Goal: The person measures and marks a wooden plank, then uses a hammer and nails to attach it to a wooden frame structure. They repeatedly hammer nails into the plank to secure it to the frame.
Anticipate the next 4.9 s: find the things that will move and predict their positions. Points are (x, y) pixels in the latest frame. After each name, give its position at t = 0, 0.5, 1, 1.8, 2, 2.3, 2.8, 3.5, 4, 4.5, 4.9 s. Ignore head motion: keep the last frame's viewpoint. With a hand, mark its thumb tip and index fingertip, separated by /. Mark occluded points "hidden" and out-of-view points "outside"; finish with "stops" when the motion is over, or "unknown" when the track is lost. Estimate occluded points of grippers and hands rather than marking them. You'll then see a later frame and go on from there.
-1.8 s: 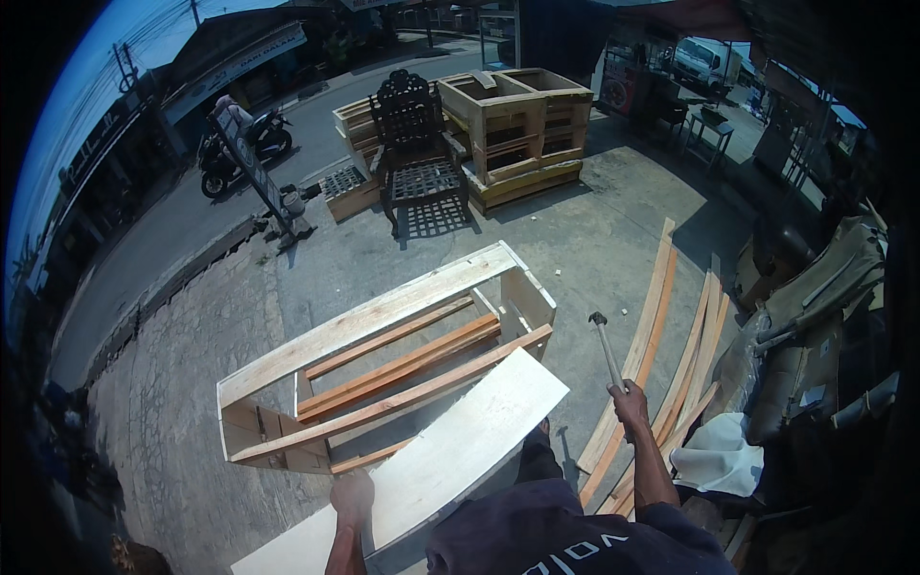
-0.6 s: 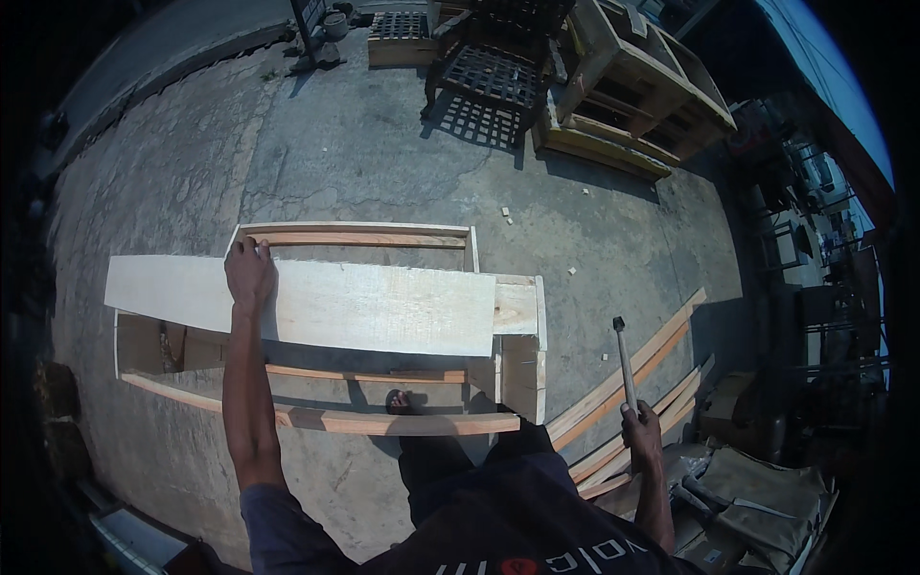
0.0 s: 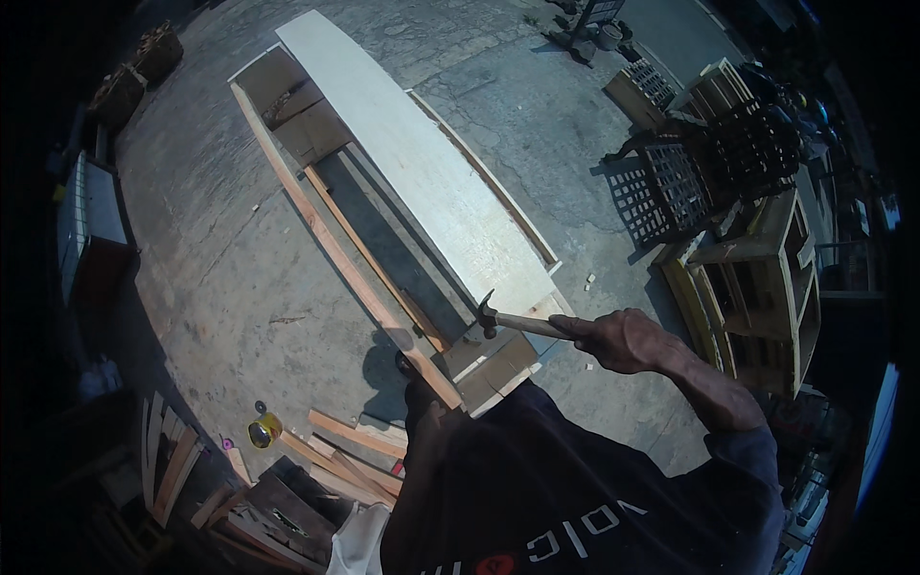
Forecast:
claw hammer with wooden handle: (535, 326) (503, 310) (539, 343) (510, 300) (533, 346) (542, 352) (502, 233) (524, 336) (530, 340) (499, 257) (521, 223)
long wooden frame structure: (388, 230) (411, 226) (429, 232) (431, 236) (429, 234) (431, 231) (433, 233) (432, 231) (430, 231) (431, 224) (436, 232)
left hand: (448, 413)/(438, 404) (465, 381)/(480, 377) (477, 386)/(487, 383) (488, 386)/(496, 378) (488, 387)/(494, 378) (491, 386)/(497, 377) (490, 385)/(497, 375) (490, 384)/(499, 376) (490, 385)/(499, 377) (493, 383)/(505, 379) (497, 386)/(505, 382)
right hand: (584, 345)/(566, 323) (554, 315)/(519, 294) (579, 336)/(541, 327) (567, 317)/(544, 284) (569, 331)/(542, 312) (569, 329)/(546, 309) (559, 302)/(538, 269) (566, 343)/(548, 317) (574, 339)/(554, 314) (556, 312)/(534, 263) (575, 319)/(544, 269)

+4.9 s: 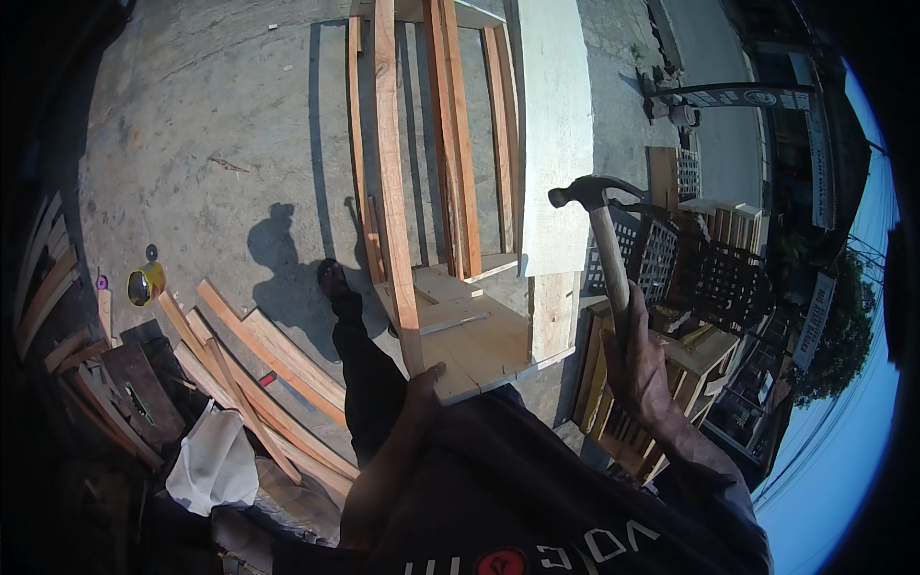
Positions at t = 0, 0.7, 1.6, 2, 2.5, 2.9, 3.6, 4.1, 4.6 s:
claw hammer with wooden handle: (609, 253) (543, 374) (549, 368) (559, 307) (545, 328) (543, 376) (560, 317) (524, 343) (494, 356)
left hand: (443, 365)/(445, 360) (442, 363)/(447, 361) (443, 359)/(447, 355) (443, 360)/(448, 358) (444, 361)/(446, 351) (443, 358)/(447, 354) (445, 360)/(446, 354) (439, 361)/(453, 357) (414, 333)/(435, 326)
right hand: (599, 366)/(606, 310) (582, 398)/(577, 355) (589, 397)/(577, 353) (583, 384)/(583, 340) (581, 386)/(575, 350) (577, 394)/(572, 362) (580, 386)/(581, 363) (560, 386)/(560, 364) (535, 376)/(532, 346)

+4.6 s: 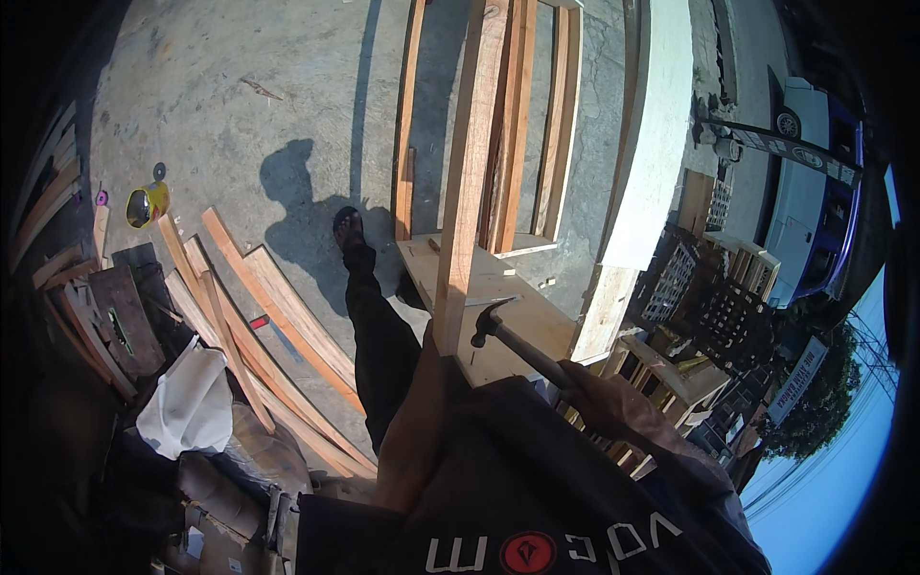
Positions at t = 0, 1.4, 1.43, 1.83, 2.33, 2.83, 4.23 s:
claw hammer with wooden handle: (530, 355) (668, 293) (612, 310) (540, 375) (534, 375) (600, 414) (416, 397)
long wooden frame structure: (515, 158) (522, 169) (523, 162) (530, 159) (525, 161) (527, 163) (541, 106)
left hand: (434, 307)/(455, 302) (459, 324)/(472, 314) (460, 327)/(473, 317) (473, 321)/(475, 313) (458, 318)/(471, 314) (432, 283)/(448, 288) (419, 205)/(421, 212)
right hand: (569, 385)/(571, 353) (587, 382)/(594, 357) (583, 388)/(590, 361) (576, 402)/(580, 385) (570, 417)/(578, 403) (573, 444)/(564, 451) (404, 402)/(396, 405)

